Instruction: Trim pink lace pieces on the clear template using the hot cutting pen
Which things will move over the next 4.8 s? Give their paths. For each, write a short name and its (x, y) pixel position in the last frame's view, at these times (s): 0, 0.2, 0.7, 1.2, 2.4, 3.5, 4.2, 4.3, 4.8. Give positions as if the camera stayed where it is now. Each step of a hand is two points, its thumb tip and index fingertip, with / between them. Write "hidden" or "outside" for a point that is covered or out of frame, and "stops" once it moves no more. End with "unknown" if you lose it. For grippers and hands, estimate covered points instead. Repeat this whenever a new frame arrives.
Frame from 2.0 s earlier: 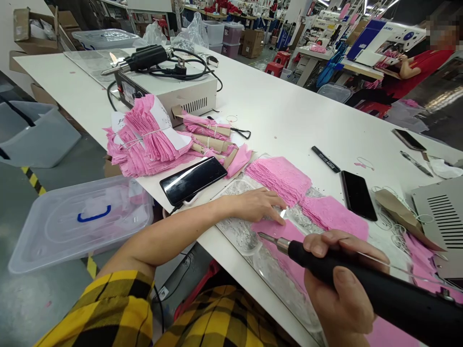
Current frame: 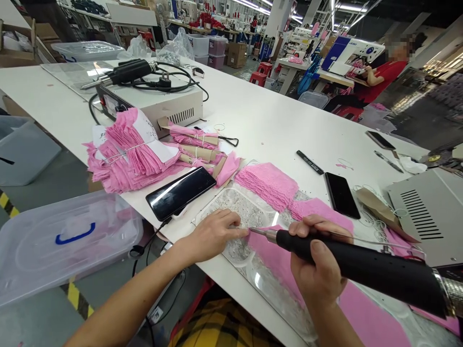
black hot cutting pen: (362, 267) (359, 266) (409, 272) (408, 265) (394, 262) (447, 278) outside outside outside
right hand: (311, 239)/(319, 232) (309, 239)/(316, 233) (355, 238)/(363, 234) (355, 232)/(361, 230) (343, 233)/(348, 232) (378, 241)/(384, 238) (444, 293)/(450, 288) (439, 290)/(448, 286) (429, 281)/(438, 279)

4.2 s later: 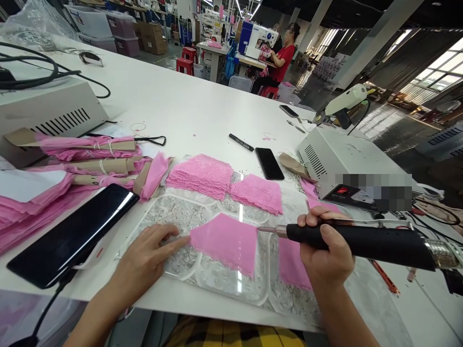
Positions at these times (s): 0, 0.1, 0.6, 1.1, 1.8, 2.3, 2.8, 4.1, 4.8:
black hot cutting pen: (362, 242) (361, 241) (356, 238) (338, 230) (314, 218) (365, 242) (367, 245) (386, 265) outside
left hand: (162, 241)/(191, 240) (162, 241)/(191, 240) (162, 242)/(191, 240) (161, 242)/(191, 241) (159, 243)/(189, 241) (164, 242)/(191, 240) (165, 242)/(191, 239) (164, 242)/(191, 239) (295, 282)/(303, 274)
right hand: (323, 226)/(325, 221) (320, 226)/(324, 220) (314, 222)/(318, 218) (299, 217)/(304, 215) (277, 208)/(283, 205) (324, 231)/(325, 222) (323, 235)/(326, 226) (341, 252)/(339, 243) (418, 254)/(421, 247)

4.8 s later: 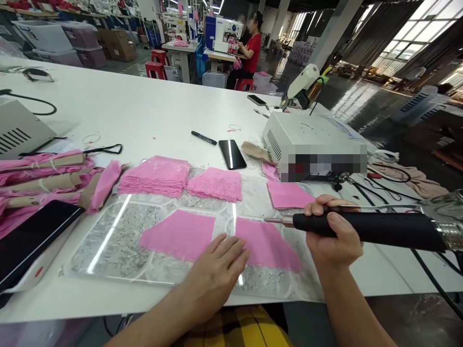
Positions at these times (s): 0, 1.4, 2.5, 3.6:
black hot cutting pen: (365, 228) (381, 236) (319, 218) (318, 219)
left hand: (240, 264)/(251, 256) (276, 277)/(277, 252) (280, 287)/(280, 259) (281, 288)/(280, 261)
right hand: (328, 217)/(332, 210) (342, 225)/(346, 217) (285, 210)/(289, 204) (287, 213)/(291, 208)

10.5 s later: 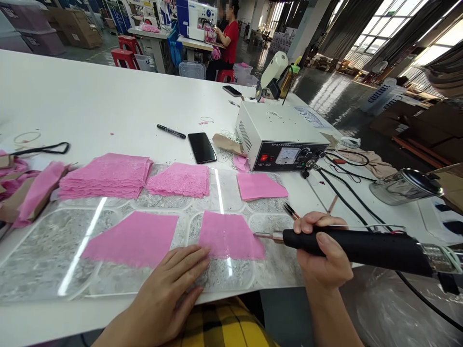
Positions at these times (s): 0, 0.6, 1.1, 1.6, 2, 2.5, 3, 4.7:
black hot cutting pen: (358, 248) (375, 254) (359, 248) (354, 244) (388, 267) (386, 268) (382, 268) hidden
pink lace piece: (229, 237) (229, 237) (229, 237) (229, 237) (229, 237) (229, 237) (229, 237) (155, 231)
left hand: (197, 284)/(213, 261) (196, 283)/(213, 260) (196, 282)/(215, 259) (195, 282)/(213, 260) (197, 282)/(213, 260) (198, 281)/(212, 259) (198, 281)/(212, 260) (98, 247)/(105, 248)
right hand: (320, 234)/(321, 228) (335, 241)/(334, 231) (324, 236)/(324, 229) (321, 234)/(322, 228) (352, 254)/(350, 243) (348, 255)/(346, 244) (342, 254)/(342, 246) (206, 293)/(207, 280)

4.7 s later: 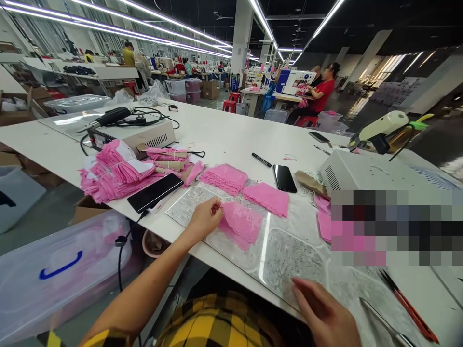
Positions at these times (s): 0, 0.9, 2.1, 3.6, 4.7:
pink lace piece: (237, 234) (236, 227) (235, 153) hidden hidden
pink lace piece: (242, 220) (238, 223) (235, 152) hidden hidden
pink lace piece: hidden hidden hidden (262, 190) (235, 226)
left hand: (220, 210)/(221, 212) (211, 213)/(215, 214) (220, 152)/(220, 147) (253, 188)/(252, 184) (221, 204)/(230, 207)
right hand: (285, 282)/(283, 277) (249, 247)/(245, 252) (251, 160)/(251, 164) (268, 200)/(268, 199) (259, 203)/(253, 202)

